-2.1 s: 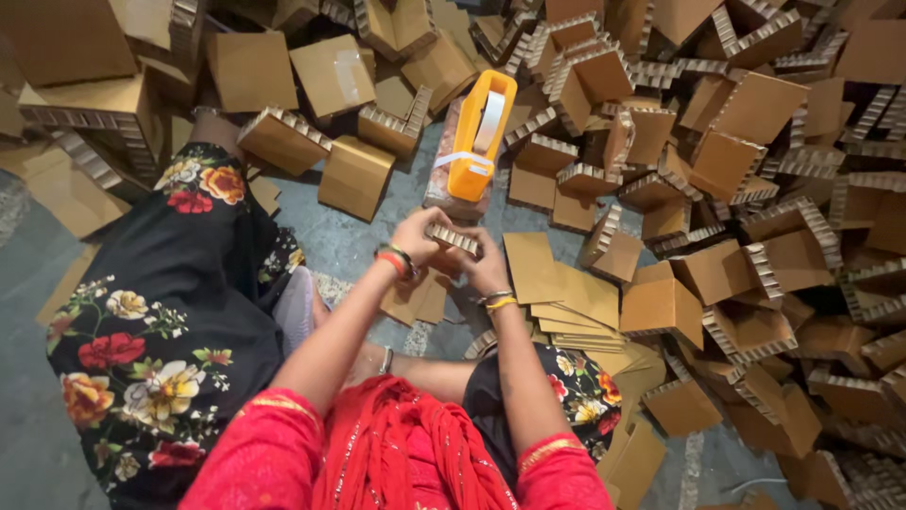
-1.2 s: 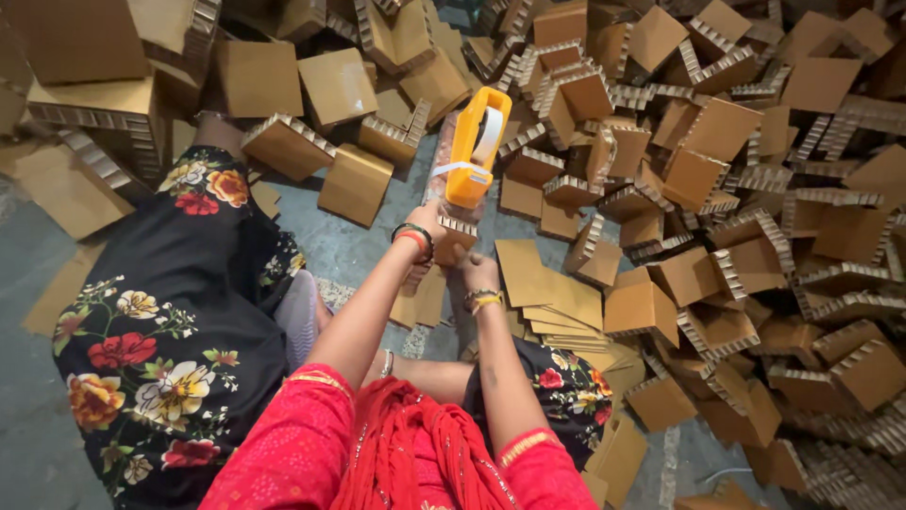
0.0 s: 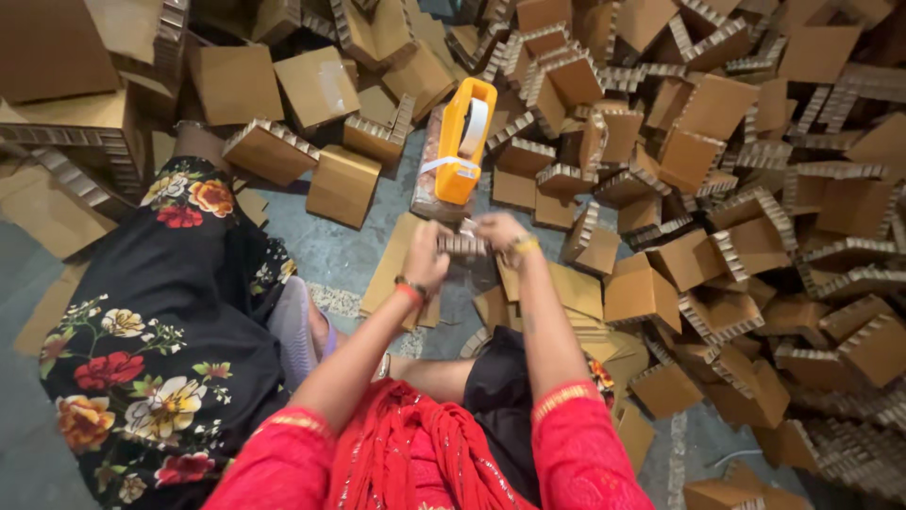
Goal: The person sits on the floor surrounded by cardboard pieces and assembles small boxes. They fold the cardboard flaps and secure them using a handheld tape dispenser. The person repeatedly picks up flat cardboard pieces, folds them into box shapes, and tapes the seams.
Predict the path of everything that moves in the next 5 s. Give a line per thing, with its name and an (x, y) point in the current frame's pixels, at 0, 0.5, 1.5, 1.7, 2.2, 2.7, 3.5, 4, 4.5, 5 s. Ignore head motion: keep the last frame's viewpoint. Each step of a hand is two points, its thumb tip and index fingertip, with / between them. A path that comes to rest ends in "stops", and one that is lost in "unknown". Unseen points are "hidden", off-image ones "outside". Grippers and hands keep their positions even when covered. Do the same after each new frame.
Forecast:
honeycomb cardboard corner piece: (590, 241) (590, 241) (462, 266) (481, 265) (448, 283) (406, 293) (418, 280) (435, 288) (435, 272) (443, 261)
thin brown cardboard sheet: (528, 264) (528, 264) (528, 264) (528, 264) (528, 264) (528, 264) (516, 248) (437, 297) (426, 294) (434, 279)
left hand: (441, 252)/(446, 232) (426, 283)/(434, 272) (492, 342)/(505, 318) (431, 274)/(408, 243) (391, 264)/(384, 262) (405, 248)/(415, 223) (397, 259)/(415, 246) (425, 269)/(432, 251) (425, 266)/(433, 246) (433, 234)/(441, 226)
right hand: (471, 231)/(463, 229) (504, 246)/(503, 236) (482, 254)/(497, 237) (490, 280)/(510, 251) (476, 275)/(479, 254) (431, 286)/(428, 266) (505, 265)/(537, 233) (449, 295)/(457, 277) (442, 270)/(453, 255) (493, 164)/(492, 173)

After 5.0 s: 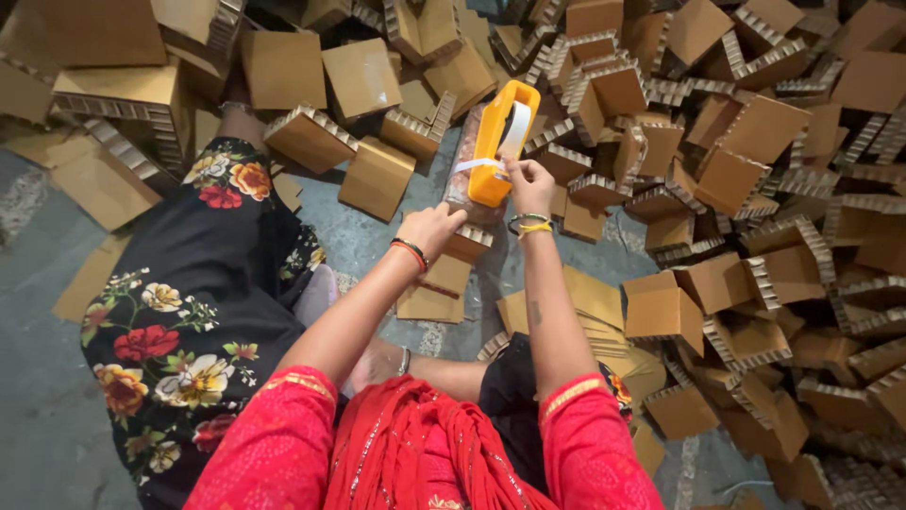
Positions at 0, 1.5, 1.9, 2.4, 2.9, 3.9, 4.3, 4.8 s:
honeycomb cardboard corner piece: (459, 252) (462, 264) (428, 216) (445, 246) (460, 246) (457, 247) (453, 267) (457, 246)
thin brown cardboard sheet: (449, 269) hidden (431, 223) hidden hidden hidden hidden hidden
left hand: (448, 227)/(456, 219) (448, 270)/(455, 260) (409, 231)/(385, 217) (458, 229)/(453, 207) (446, 218)/(450, 222) (454, 222)/(450, 224) (448, 273)/(456, 256) (450, 233)/(470, 202)
right hand: (512, 161)/(510, 170) (471, 258)/(476, 236) (445, 261)/(460, 229) (463, 245)/(466, 220) (506, 151)/(507, 170) (480, 199)/(483, 198) (468, 255)/(467, 245) (462, 253)/(470, 228)

